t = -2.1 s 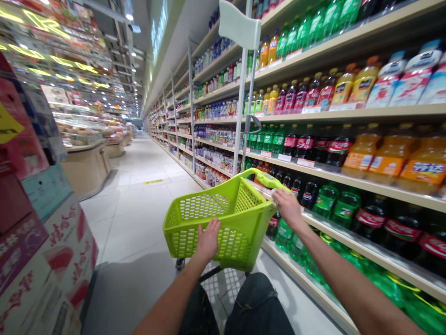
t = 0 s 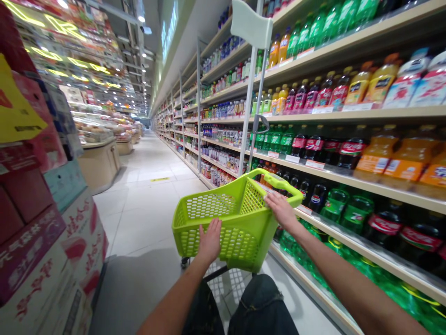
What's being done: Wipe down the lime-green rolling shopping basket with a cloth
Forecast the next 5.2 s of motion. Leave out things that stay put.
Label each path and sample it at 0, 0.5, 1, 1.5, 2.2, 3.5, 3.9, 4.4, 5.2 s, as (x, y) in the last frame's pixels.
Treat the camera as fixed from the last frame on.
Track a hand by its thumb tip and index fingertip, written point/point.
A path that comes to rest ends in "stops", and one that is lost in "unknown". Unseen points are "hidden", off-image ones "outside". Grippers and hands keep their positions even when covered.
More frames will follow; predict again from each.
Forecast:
small white cloth: (272, 199) (280, 195) (267, 200) (257, 203) (220, 218) (186, 224) (212, 221) (209, 221) (222, 217)
left hand: (212, 240)/(221, 221) (211, 241)/(220, 220) (213, 242)/(221, 221) (206, 241)/(212, 220) (210, 237)/(213, 216) (186, 232)/(192, 219) (204, 231)/(211, 219) (206, 231)/(213, 218) (215, 230)/(223, 219)
right hand: (272, 205)/(264, 198) (280, 205)/(272, 197) (269, 213)/(259, 202) (261, 214)/(251, 204) (227, 226)/(218, 212) (243, 227)/(237, 215) stops

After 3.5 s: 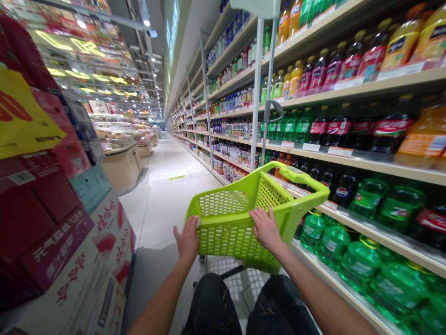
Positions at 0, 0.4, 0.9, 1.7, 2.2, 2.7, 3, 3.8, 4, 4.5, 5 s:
small white cloth: (197, 221) (223, 218) (219, 218) (233, 214) (226, 215) (213, 220) (229, 216) (197, 221) (222, 219) (230, 215) (233, 214)
left hand: (197, 229)/(203, 216) (215, 229)/(222, 215) (217, 228)/(224, 215) (226, 228)/(234, 216) (219, 229)/(228, 216) (209, 231)/(217, 217) (219, 231)/(228, 218) (196, 235)/(202, 220) (214, 236)/(223, 224) (220, 230)/(230, 219) (227, 229)/(235, 218)

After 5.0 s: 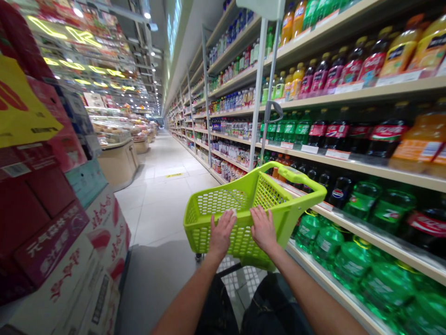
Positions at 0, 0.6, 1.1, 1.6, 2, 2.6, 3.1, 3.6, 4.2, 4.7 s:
lime-green rolling shopping basket: (248, 213) (248, 212) (248, 212) (248, 211) (244, 209) (237, 203) stops
small white cloth: (232, 213) (206, 216) (198, 218) (202, 217) (209, 220) (216, 224) (213, 228) (221, 223) (209, 218) (215, 218)
left hand: (225, 227)/(234, 217) (205, 226)/(213, 214) (198, 228)/(205, 214) (196, 225)/(204, 214) (202, 226)/(209, 217) (207, 234)/(217, 224) (206, 233)/(215, 226) (215, 229)/(223, 222) (208, 227)/(216, 218) (212, 229)/(219, 219)
right hand: (254, 224)/(250, 210) (254, 224)/(249, 209) (253, 224)/(248, 209) (252, 224)/(248, 208) (256, 217)/(251, 203) (241, 228)/(234, 211) (233, 231)/(228, 212) (245, 235)/(235, 220) (250, 234)/(243, 216) (250, 237)/(244, 216)

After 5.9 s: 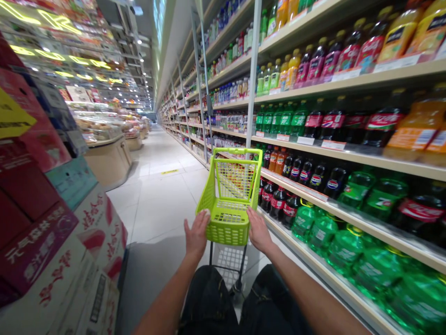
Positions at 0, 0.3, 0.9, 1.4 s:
small white cloth: (206, 214) (232, 219) (219, 215) (217, 213)
left hand: (207, 227)/(215, 217) (225, 230)/(233, 222) (218, 227)/(226, 218) (221, 224)/(227, 216)

